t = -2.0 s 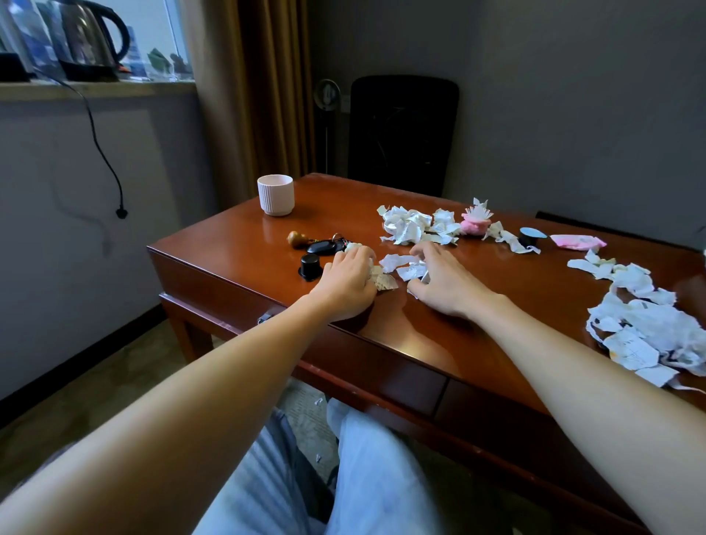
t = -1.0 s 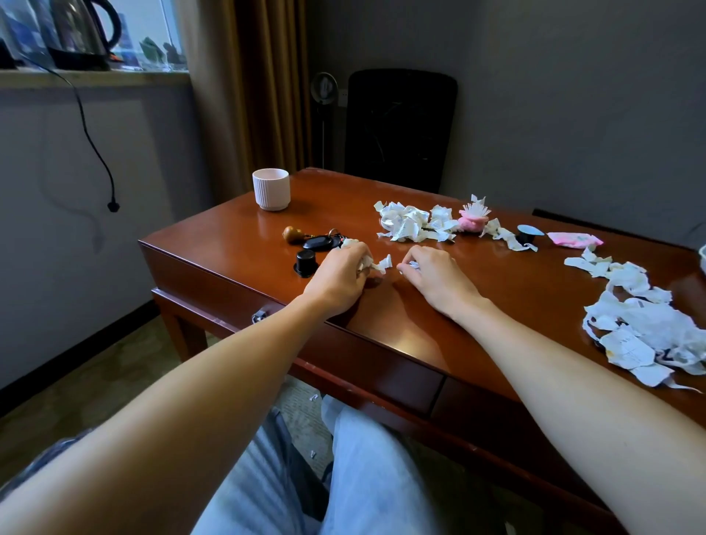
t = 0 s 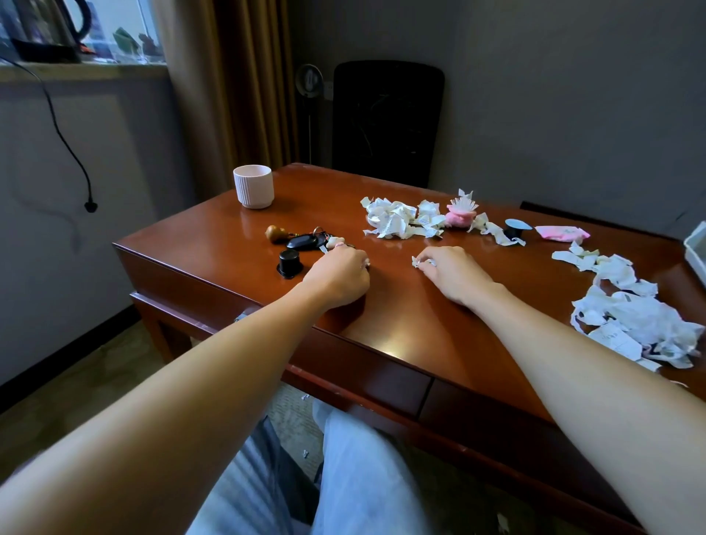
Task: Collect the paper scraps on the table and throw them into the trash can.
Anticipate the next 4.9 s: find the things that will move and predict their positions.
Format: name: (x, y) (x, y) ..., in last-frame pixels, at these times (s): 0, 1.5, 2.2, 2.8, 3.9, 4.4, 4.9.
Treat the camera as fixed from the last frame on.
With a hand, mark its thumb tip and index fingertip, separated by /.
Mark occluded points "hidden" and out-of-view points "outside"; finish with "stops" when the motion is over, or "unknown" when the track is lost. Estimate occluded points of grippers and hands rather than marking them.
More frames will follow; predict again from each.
small wad of off-white paper scraps: (366, 263) (159, 247) (322, 252) (336, 275) (66, 298) outside outside
small wad of white paper scraps: (421, 261) (226, 237) (358, 244) (369, 256) (113, 284) (30, 386) (17, 459)
left hand: (359, 268)/(363, 265) (154, 243)/(169, 252) (317, 263)/(325, 251) (331, 280)/(328, 280) (64, 301)/(56, 309) outside outside
right hand: (422, 263)/(418, 261) (220, 235)/(226, 237) (353, 242)/(356, 249) (366, 256)/(368, 263) (102, 285)/(110, 285) (17, 389)/(34, 389) (7, 462)/(22, 464)

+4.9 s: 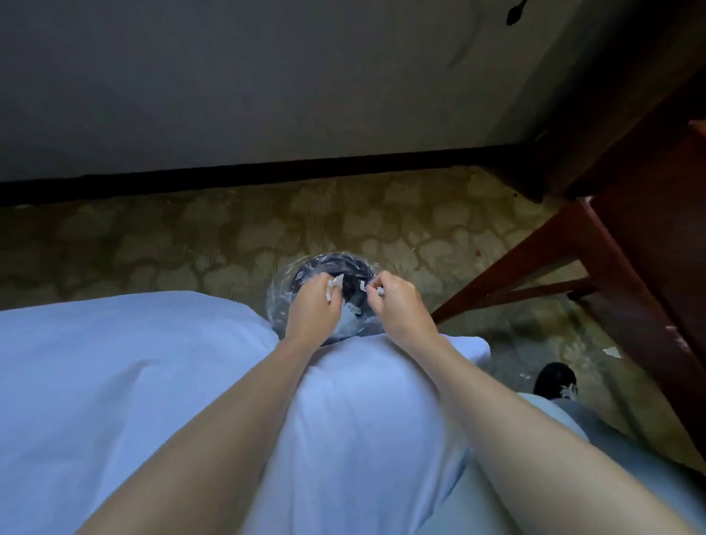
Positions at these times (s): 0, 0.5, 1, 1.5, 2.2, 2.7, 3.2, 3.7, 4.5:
small wad of white paper scraps: (374, 289) (353, 283) (355, 276) hidden hidden hidden hidden hidden hidden
left hand: (334, 285)/(330, 301) (334, 278)/(331, 289) (333, 262)/(332, 272) (316, 259)/(326, 267) (338, 269)/(340, 266) (367, 274)/(373, 262) (638, 267)/(643, 239) outside outside
right hand: (369, 287)/(373, 295) (349, 281)/(350, 286) (349, 269)/(348, 272) (356, 268)/(348, 269) (363, 277)/(353, 279) (399, 287)/(387, 280) (660, 294)/(629, 256) outside outside

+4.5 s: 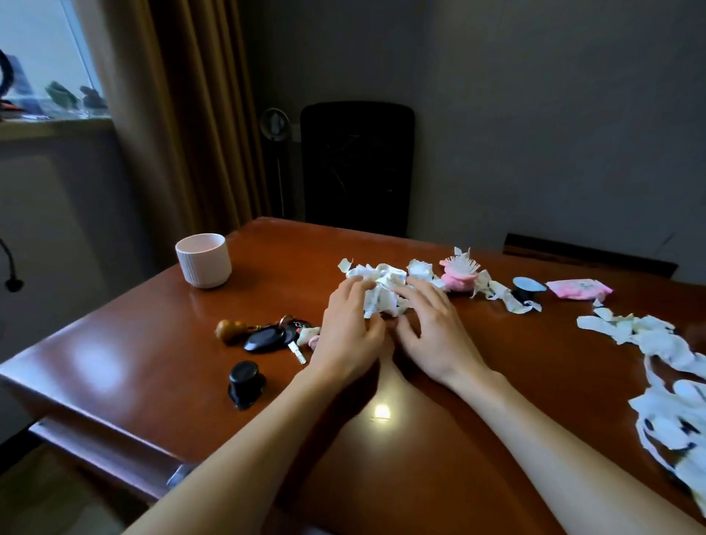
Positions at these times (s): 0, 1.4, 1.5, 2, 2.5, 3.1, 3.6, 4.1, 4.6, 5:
bunch of torn white paper scraps: (353, 271) (351, 280) (351, 280) (349, 281) (346, 288) (364, 311) (366, 324) (372, 330) (352, 340) (300, 350)
crumpled bunch of white paper scraps: (420, 275) (394, 298) (395, 298) (393, 297) (395, 301) (403, 307) (406, 324) (418, 312) (409, 311) (355, 324)
left hand: (377, 315)/(377, 286) (337, 283)/(355, 260) (340, 283)/(355, 264) (341, 276)/(346, 266) (336, 284)/(337, 268) (350, 304)/(354, 298) (376, 316)/(382, 313) (362, 326)/(371, 327) (351, 335)/(358, 330) (301, 349)/(311, 339)
right hand: (403, 316)/(394, 288) (384, 297)/(395, 258) (385, 298)/(394, 262) (384, 299)/(399, 258) (386, 299)/(398, 279) (401, 303)/(405, 302) (399, 321)/(396, 312) (416, 306)/(410, 301) (406, 306)/(400, 300) (346, 317)/(339, 313)

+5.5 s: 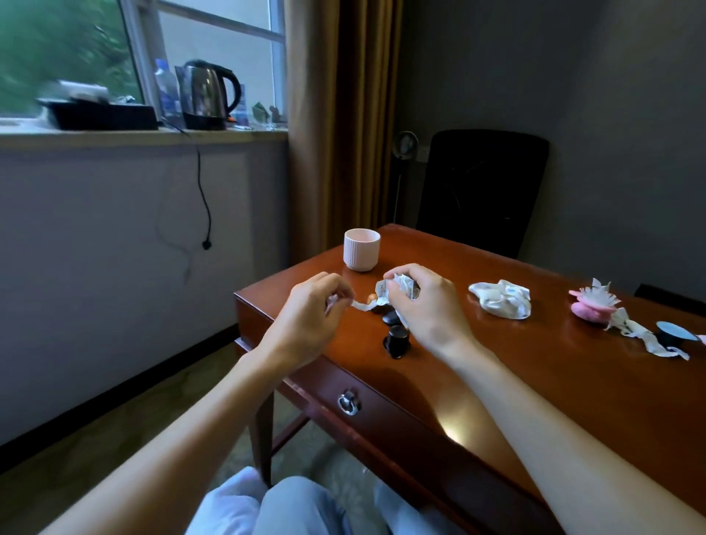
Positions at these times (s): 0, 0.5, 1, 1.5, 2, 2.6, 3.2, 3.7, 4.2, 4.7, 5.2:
bunch of torn white paper scraps: (342, 300) (205, 328) (108, 421) (76, 485) (70, 503) (80, 508) hidden hidden hidden hidden hidden
crumpled bunch of white paper scraps: (397, 290) (254, 304) (155, 389) (119, 458) (108, 484) (114, 480) (122, 477) hidden hidden hidden hidden
left hand: (351, 301)/(356, 300) (210, 327)/(214, 327) (116, 417)/(121, 416) (88, 477)/(93, 471) (76, 495)/(83, 489) (93, 495)/(95, 492) (95, 498)/(95, 493) (95, 503)/(96, 498) (97, 499)/(93, 478) (154, 460)/(153, 428) (249, 392)/(251, 351)
right hand: (392, 281)/(387, 279) (246, 297)/(245, 297) (148, 385)/(146, 387) (114, 455)/(110, 459) (103, 478)/(100, 481) (110, 473)/(109, 471) (109, 480)/(115, 470) (117, 487)/(121, 474) (113, 485)/(115, 469) (167, 451)/(165, 427) (260, 387)/(249, 363)

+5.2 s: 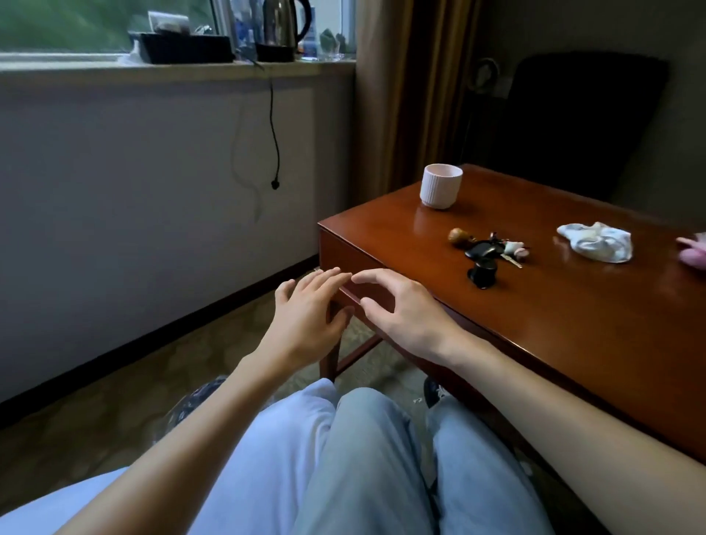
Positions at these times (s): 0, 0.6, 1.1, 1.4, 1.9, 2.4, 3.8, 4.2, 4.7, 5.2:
left hand: (349, 304)/(349, 270) (534, 289)/(543, 260) (694, 302)/(702, 267) outside outside outside outside outside outside outside
right hand: (364, 298)/(352, 277) (554, 305)/(542, 276) outside outside outside outside outside outside outside outside

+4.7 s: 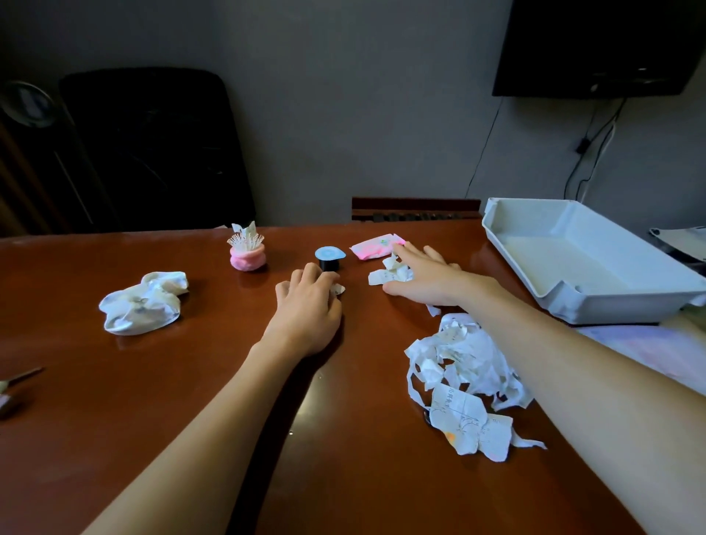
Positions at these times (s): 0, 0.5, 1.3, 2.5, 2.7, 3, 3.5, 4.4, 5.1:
twisted strips of white paper scraps: (336, 290) (332, 295) (328, 294) hidden hidden hidden hidden hidden outside
cluster of flat white paper scraps: (394, 274) (383, 293) (371, 292) (218, 361) (194, 371) (140, 390) (169, 364) (157, 383) outside
single white paper scrap: hidden hidden hidden hidden hidden hidden (136, 423) (107, 441) outside
left hand: (335, 290)/(339, 269) (328, 292)/(333, 286) (319, 290)/(330, 288) (127, 386)/(133, 387) (91, 402)/(104, 404) outside/(7, 463) (28, 463)/(63, 443) (81, 445)/(98, 432) outside
right hand: (386, 285)/(393, 244) (378, 306)/(375, 274) (368, 302)/(366, 268) (191, 369)/(201, 348) (165, 373)/(185, 358) (106, 392)/(134, 387) (126, 366)/(157, 369) (116, 392)/(141, 391) outside

